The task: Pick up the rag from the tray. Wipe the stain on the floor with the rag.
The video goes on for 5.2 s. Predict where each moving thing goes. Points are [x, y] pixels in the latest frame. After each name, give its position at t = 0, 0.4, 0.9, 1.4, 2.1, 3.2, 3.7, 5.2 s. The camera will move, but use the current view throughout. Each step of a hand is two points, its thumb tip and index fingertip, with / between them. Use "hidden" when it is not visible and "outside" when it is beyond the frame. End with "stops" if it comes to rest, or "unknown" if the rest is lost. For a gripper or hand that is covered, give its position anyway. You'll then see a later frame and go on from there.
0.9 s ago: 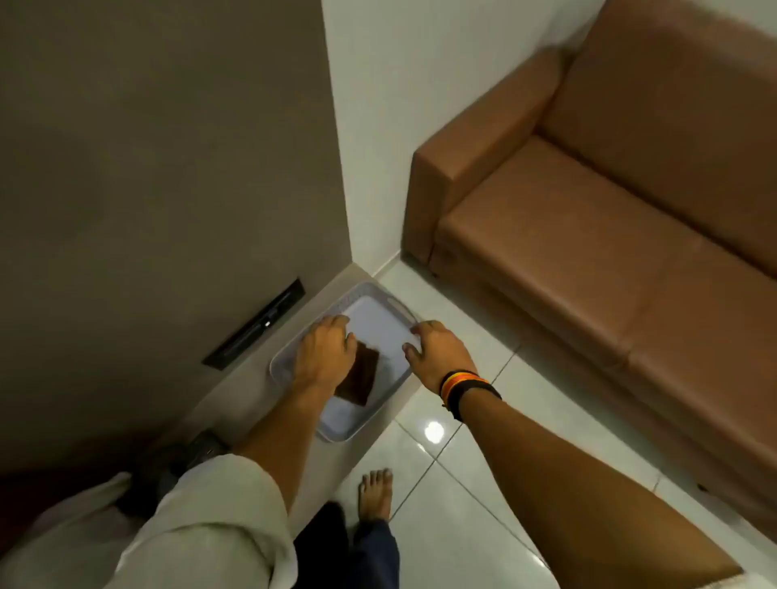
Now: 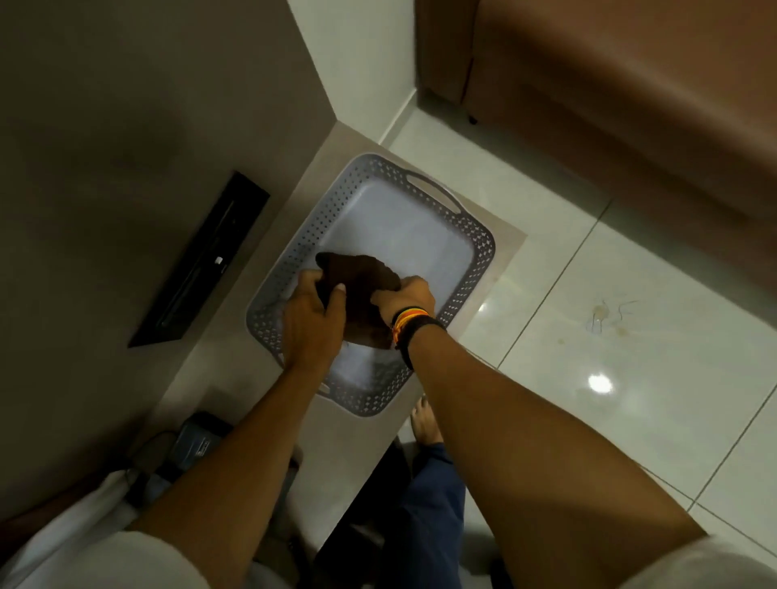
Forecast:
dark brown rag: [361, 299] [517, 324] [695, 450] [620, 365] [605, 338] [583, 346] [581, 387] [587, 395]
left hand: [339, 286]/[327, 279] [449, 301]/[442, 302] [666, 410]/[653, 398] [587, 341]/[581, 323] [554, 343]/[540, 273] [553, 344]/[543, 275] [562, 355]/[567, 289] [580, 383]/[564, 374]
right hand: [374, 296]/[393, 291] [534, 316]/[550, 323] [694, 431]/[704, 424] [642, 374]/[662, 379] [578, 334]/[597, 315] [557, 349]/[566, 324] [555, 390]/[567, 365] [590, 396]/[598, 405]

